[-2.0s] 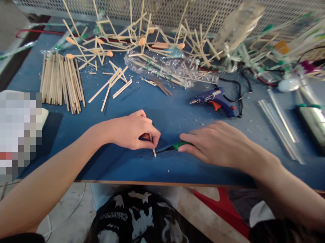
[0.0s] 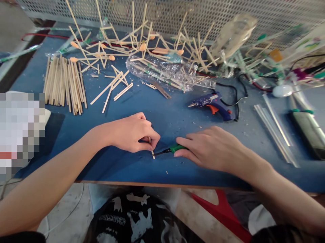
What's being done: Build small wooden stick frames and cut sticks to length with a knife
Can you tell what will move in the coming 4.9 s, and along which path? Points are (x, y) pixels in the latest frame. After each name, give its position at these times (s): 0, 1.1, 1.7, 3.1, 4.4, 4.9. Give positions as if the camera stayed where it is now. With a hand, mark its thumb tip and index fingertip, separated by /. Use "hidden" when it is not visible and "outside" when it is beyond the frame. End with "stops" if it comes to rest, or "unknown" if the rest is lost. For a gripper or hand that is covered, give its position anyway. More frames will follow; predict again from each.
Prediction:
green-handled utility knife: (175, 148) (173, 149) (173, 149) (173, 151) (181, 145) (177, 144)
right hand: (175, 153)/(185, 149) (174, 154)/(184, 148) (174, 154)/(186, 148) (173, 155)/(184, 150) (184, 151)/(177, 143) (182, 148)/(176, 141)

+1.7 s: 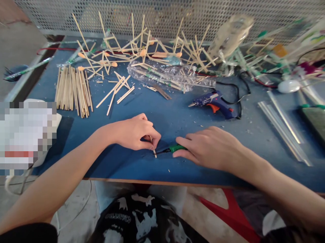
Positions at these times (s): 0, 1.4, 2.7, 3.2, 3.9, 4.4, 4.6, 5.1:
green-handled utility knife: (174, 148) (174, 149) (181, 143) (178, 143) (178, 145) stops
right hand: (175, 152)/(187, 147) (174, 153)/(186, 149) (185, 149)/(178, 141) (182, 146)/(177, 140) (185, 146)/(180, 142) (184, 146)/(177, 141) stops

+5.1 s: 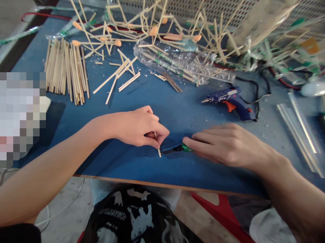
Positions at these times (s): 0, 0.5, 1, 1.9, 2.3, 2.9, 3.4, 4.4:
green-handled utility knife: (186, 147) (185, 148) (178, 151) (177, 149) (182, 148) (183, 149) (186, 147) (187, 146)
right hand: (195, 145)/(185, 141) (190, 149)/(183, 143) (188, 148)/(181, 143) (186, 147)/(180, 141) (185, 149)/(180, 143) (191, 146)/(184, 141) (190, 147)/(183, 142) (189, 149)/(184, 143)

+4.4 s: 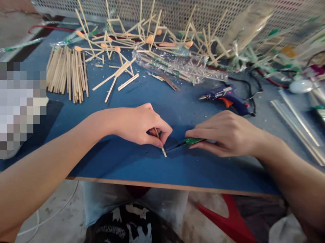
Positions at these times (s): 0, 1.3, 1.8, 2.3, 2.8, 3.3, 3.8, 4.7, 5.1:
right hand: (192, 144)/(187, 138) (192, 144)/(193, 136) (192, 144)/(192, 137) (190, 145)/(190, 137) (194, 147)/(193, 141) (194, 149)/(193, 141) (189, 149)/(190, 143) (194, 150)/(194, 145) (193, 151)/(194, 146)

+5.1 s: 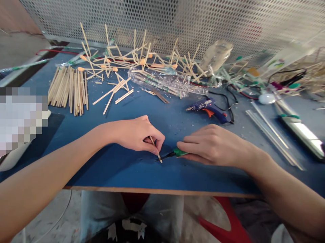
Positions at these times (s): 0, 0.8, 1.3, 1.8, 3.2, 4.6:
green-handled utility knife: (178, 153) (179, 149) (180, 150) (179, 151) (179, 152) (173, 157)
right hand: (182, 156)/(183, 151) (183, 149)/(180, 145) (185, 149)/(181, 146) (184, 153)/(181, 150) (183, 154)/(180, 151) (181, 154)/(177, 150)

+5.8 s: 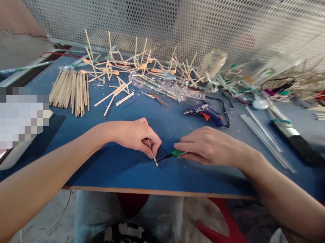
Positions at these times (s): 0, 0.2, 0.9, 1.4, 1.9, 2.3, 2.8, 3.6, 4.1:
green-handled utility knife: (176, 153) (171, 157) (174, 155) (170, 157) (170, 157) (175, 154) (171, 156) (173, 157) (177, 153)

